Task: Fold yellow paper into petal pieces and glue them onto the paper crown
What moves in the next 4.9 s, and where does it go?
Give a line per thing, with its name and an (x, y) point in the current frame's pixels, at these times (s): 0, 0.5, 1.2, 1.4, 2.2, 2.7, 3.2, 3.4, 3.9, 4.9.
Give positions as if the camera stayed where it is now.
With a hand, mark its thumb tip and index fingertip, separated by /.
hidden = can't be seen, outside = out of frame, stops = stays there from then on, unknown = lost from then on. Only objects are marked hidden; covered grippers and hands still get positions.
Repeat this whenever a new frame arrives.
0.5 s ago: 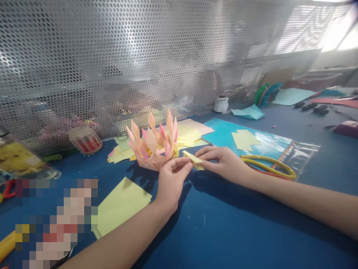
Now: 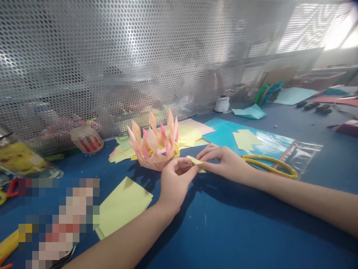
folded yellow paper piece: (196, 162) (199, 162) (202, 149) (200, 155) (199, 153) (200, 154) (201, 155) (200, 154) (201, 153) (204, 152)
left hand: (199, 165)/(193, 161) (197, 165)/(195, 159) (204, 152)/(200, 154) (205, 152)/(198, 152) (201, 152)/(200, 150) (203, 154)/(203, 156) (203, 155)/(201, 156) (204, 156)/(198, 154) (205, 157)/(200, 156) (203, 158)/(205, 153)
right hand: (196, 164)/(197, 170) (198, 166)/(198, 169) (201, 148)/(206, 156) (201, 153)/(203, 150) (202, 152)/(206, 144) (202, 155)/(207, 147) (203, 154)/(211, 149) (203, 151)/(204, 151) (207, 154)/(198, 154) (211, 151)/(209, 156)

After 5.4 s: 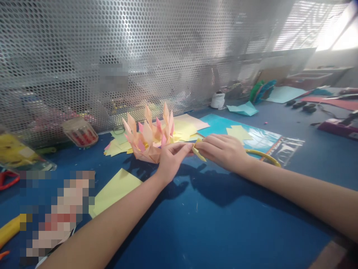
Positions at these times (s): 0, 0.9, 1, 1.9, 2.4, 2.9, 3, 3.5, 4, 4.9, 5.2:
folded yellow paper piece: (197, 151) (189, 145) (189, 145) (188, 151) (194, 156) (197, 157) (197, 158) (198, 162) (199, 162) (198, 159) (197, 159)
left hand: (193, 144)/(195, 146) (188, 142)/(187, 138) (189, 143)/(186, 137) (186, 148)/(185, 138) (194, 152)/(192, 137) (195, 150)/(192, 137) (196, 151)/(191, 136) (199, 159)/(198, 146) (198, 155)/(196, 140) (195, 151)/(193, 137) (194, 151)/(192, 136)
right hand: (199, 149)/(196, 148) (196, 154)/(189, 148) (194, 156)/(188, 149) (197, 169)/(192, 163) (195, 151)/(202, 162) (197, 152)/(199, 162) (197, 153)/(200, 163) (198, 157)/(203, 166) (198, 155)/(209, 165) stops

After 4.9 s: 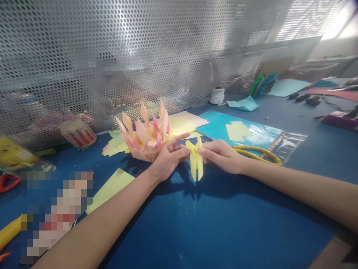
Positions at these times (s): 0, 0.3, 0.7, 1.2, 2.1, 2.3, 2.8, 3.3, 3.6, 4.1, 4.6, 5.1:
folded yellow paper piece: (195, 158) (194, 158) (193, 157) (192, 156) (197, 153) (195, 151) (189, 148) (192, 148) (193, 148) (194, 152) (195, 151) (195, 158)
left hand: (191, 150)/(190, 135) (191, 150)/(189, 134) (190, 150)/(186, 136) (194, 148)/(188, 141) (197, 149)/(191, 158) (202, 153)/(194, 155) (193, 146)/(188, 149) (197, 149)/(189, 148) stops
right hand: (197, 150)/(208, 163) (196, 153)/(206, 164) (195, 153)/(204, 163) (195, 150)/(206, 162) (195, 147)/(206, 159) (195, 144)/(199, 154) (192, 151)/(195, 150) (194, 145)/(196, 145) (196, 146)/(194, 143) (196, 147)/(196, 147) (201, 145)/(207, 151) (196, 149)/(200, 154)

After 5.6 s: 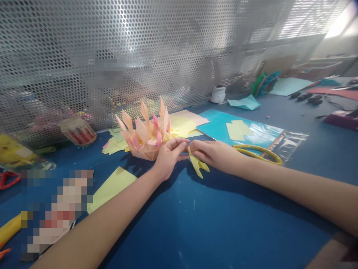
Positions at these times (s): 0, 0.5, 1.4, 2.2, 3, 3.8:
folded yellow paper piece: (196, 161) (197, 160) (195, 154) (198, 154) (195, 154) (195, 154)
left hand: (191, 142)/(189, 143) (193, 147)/(189, 145) (191, 145)/(188, 145) (198, 156)/(192, 145) (200, 162)/(195, 151) (199, 157)/(193, 149)
right hand: (193, 152)/(194, 156) (198, 152)/(193, 156) (194, 149)/(195, 150) (197, 148)/(200, 155) (199, 157)/(195, 155) (197, 157)/(197, 157)

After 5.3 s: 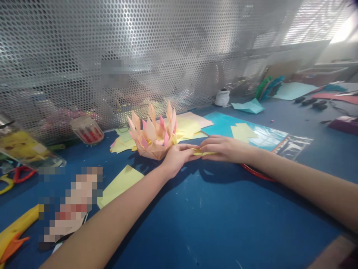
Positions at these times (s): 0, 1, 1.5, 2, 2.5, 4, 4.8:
folded yellow paper piece: (200, 152) (200, 148) (199, 145) (199, 145) (201, 150) (203, 147) (200, 154)
left hand: (199, 150)/(200, 149) (198, 146)/(193, 139) (196, 143)/(185, 144) (197, 147)/(197, 148) (198, 151)/(200, 151) (195, 149)/(194, 139) (200, 149)/(193, 153)
right hand: (205, 158)/(199, 155) (202, 159)/(197, 152) (203, 150)/(198, 142) (200, 150)/(192, 144) (200, 144)/(191, 138) (199, 142)/(204, 150) (197, 149)/(202, 154)

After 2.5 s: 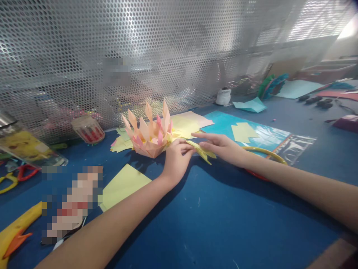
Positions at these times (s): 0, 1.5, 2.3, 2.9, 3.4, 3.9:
left hand: (197, 150)/(199, 150) (193, 149)/(192, 139) (199, 148)/(192, 153) (200, 147)/(196, 152) (198, 145)/(199, 146) (201, 151)/(200, 151)
right hand: (198, 144)/(190, 138) (197, 142)/(203, 150) (196, 149)/(201, 154) (198, 151)/(201, 152) (200, 146)/(198, 145) (199, 152)/(201, 148)

